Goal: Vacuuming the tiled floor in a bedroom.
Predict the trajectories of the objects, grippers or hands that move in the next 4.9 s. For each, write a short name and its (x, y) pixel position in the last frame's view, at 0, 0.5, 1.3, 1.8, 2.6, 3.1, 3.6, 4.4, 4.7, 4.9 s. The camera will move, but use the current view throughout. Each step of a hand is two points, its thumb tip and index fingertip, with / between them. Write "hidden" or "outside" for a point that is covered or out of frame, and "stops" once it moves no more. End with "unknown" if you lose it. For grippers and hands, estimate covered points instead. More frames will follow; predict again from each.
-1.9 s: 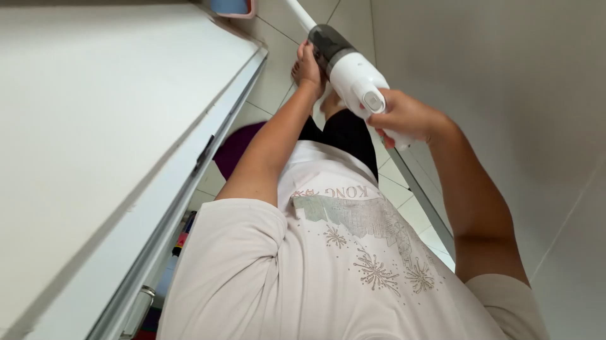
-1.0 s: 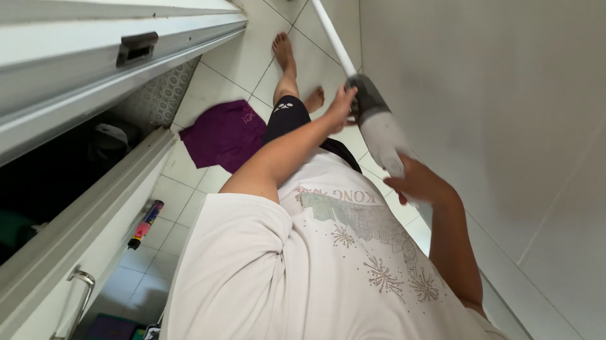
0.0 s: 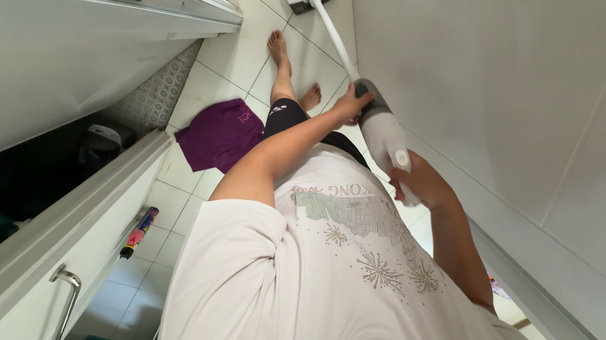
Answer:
white stick vacuum cleaner: (375, 113) (368, 97) (364, 177) (384, 249) (397, 261) (409, 258) (331, 211) (268, 230) (266, 242) (243, 246)
left hand: (375, 94)/(352, 80) (349, 103)/(349, 101) (233, 198)/(233, 191) (286, 202)/(288, 195) (301, 209)/(302, 204) (311, 219)/(313, 211) (258, 243)/(258, 235) (224, 242)/(225, 234) (220, 255)/(221, 247) (220, 254)/(222, 246)
right hand: (390, 173)/(386, 161) (378, 144)/(385, 131) (369, 220)/(376, 210) (390, 296)/(396, 287) (404, 306)/(407, 298) (431, 309)/(434, 292) (361, 246)/(360, 235) (300, 266)/(299, 253) (302, 281)/(302, 267) (277, 279)/(278, 267)

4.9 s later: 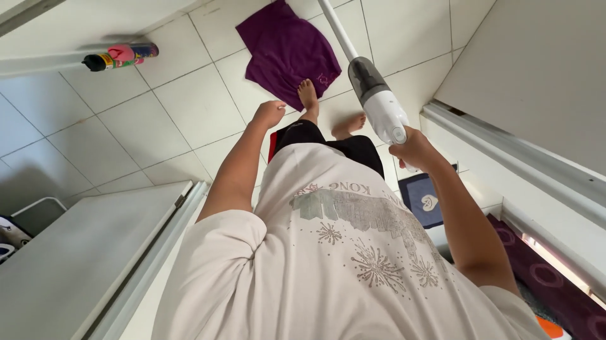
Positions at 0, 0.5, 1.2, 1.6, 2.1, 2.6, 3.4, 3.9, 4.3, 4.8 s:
white stick vacuum cleaner: (372, 90) (361, 100) (367, 136) (405, 164) (411, 137) (455, 134) (524, 139) (526, 151) (510, 136) (482, 206)
left hand: (282, 108)/(284, 103) (294, 133)/(296, 127) (321, 137)/(323, 131) (317, 140)/(320, 133) (314, 128)/(315, 121) (328, 79)/(328, 72) (355, 81)/(352, 71) (385, 56)/(379, 45) (381, 77)/(378, 65) (345, 108)/(342, 99)
right hand: (391, 150)/(391, 141) (380, 154)/(380, 134) (380, 183)/(386, 166) (423, 210)/(428, 199) (416, 183)/(423, 174) (461, 191)/(467, 180) (539, 194)/(542, 185) (541, 205)/(541, 194) (516, 191)/(517, 183) (492, 266)/(497, 253)

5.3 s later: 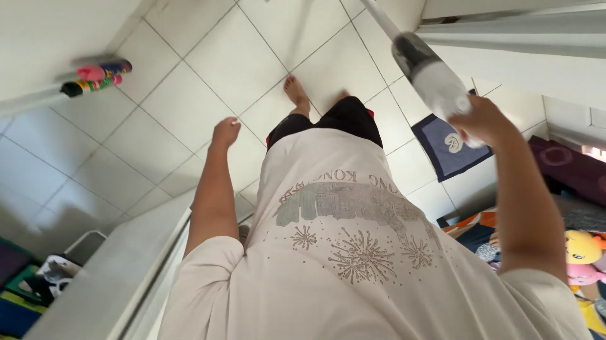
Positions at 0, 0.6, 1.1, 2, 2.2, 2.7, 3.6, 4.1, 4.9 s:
white stick vacuum cleaner: (421, 64) (471, 153) (475, 175) (487, 202) (470, 181) (481, 223) (393, 158) (431, 161) (428, 162)
left hand: (240, 124)/(236, 119) (335, 123)/(334, 117) (341, 140)/(339, 133) (331, 175)/(328, 166) (308, 201)/(305, 193) (306, 232)/(302, 225) (316, 233)/(312, 225) (332, 216)/(327, 209) (336, 211)/(331, 203)
right hand: (450, 125)/(453, 113) (490, 210)/(498, 200) (490, 224)/(494, 216) (514, 248)/(518, 247) (490, 225)/(494, 225) (515, 266)/(525, 270) (413, 185)/(414, 179) (460, 198)/(463, 193) (462, 194)/(466, 193)

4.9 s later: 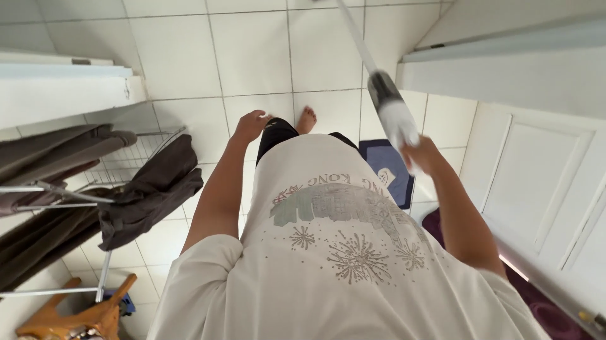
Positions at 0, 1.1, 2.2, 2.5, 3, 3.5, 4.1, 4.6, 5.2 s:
white stick vacuum cleaner: (388, 100) (331, 82) (316, 208) (294, 161) (318, 208) (313, 173) (358, 177) (371, 186) (375, 129)
left hand: (266, 119)/(263, 113) (228, 136)/(226, 129) (205, 135)/(207, 130) (216, 139)/(219, 133) (207, 145)/(209, 139) (223, 137)/(224, 132) (242, 147)/(242, 142) (295, 133)/(296, 125) (242, 170)/(240, 165)
right hand: (402, 149)/(405, 153) (342, 128)/(344, 125) (318, 265)/(324, 264) (290, 211)/(296, 211) (322, 263)/(329, 261) (315, 221)/(322, 217) (367, 227)/(373, 224) (380, 237)/(384, 232) (402, 178)/(403, 173)

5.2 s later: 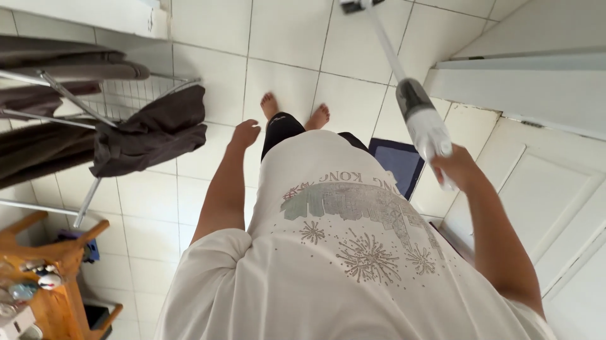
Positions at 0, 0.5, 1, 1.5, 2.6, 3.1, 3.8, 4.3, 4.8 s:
white stick vacuum cleaner: (418, 108) (377, 124) (336, 61) (367, 111) (368, 104) outside outside outside (270, 20)
left hand: (259, 127)/(257, 122) (289, 109)/(288, 105) (263, 116)/(264, 117) (262, 116)/(262, 114) (287, 97)/(287, 92) (235, 87)/(235, 85) (172, 13)/(175, 11) (170, 42)/(172, 40) (193, 12)/(198, 10)
right hand: (433, 164)/(434, 160) (406, 173)/(410, 165) (367, 108)/(366, 103) (414, 154)/(413, 142) (393, 154)/(396, 147) (302, 47)/(310, 47) outside outside (274, 74)/(281, 81)

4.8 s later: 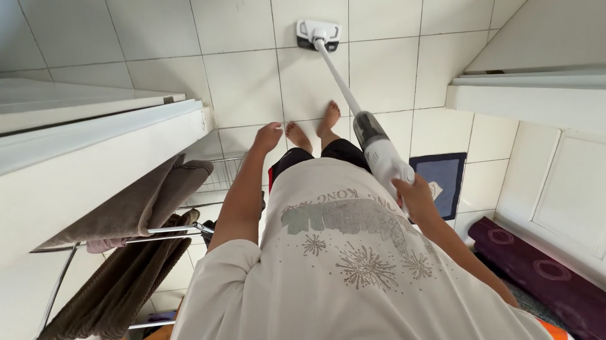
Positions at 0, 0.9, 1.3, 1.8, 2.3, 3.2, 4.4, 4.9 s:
white stick vacuum cleaner: (374, 139) (388, 125) (390, 42) (398, 4) outside outside outside outside
left hand: (281, 130)/(279, 124) (259, 131)/(256, 126) (267, 114)/(264, 110) (277, 94)/(272, 91) (288, 79)/(284, 77) (279, 100)/(274, 99) (215, 107)/(214, 105) (204, 105)/(203, 102)
right hand: (394, 182)/(397, 183) (405, 168)/(408, 166) (401, 87)/(404, 85) (415, 52)/(416, 50) (433, 32)/(432, 33) (392, 4)/(392, 2) (297, 21)/(300, 19) (294, 26)/(296, 21)

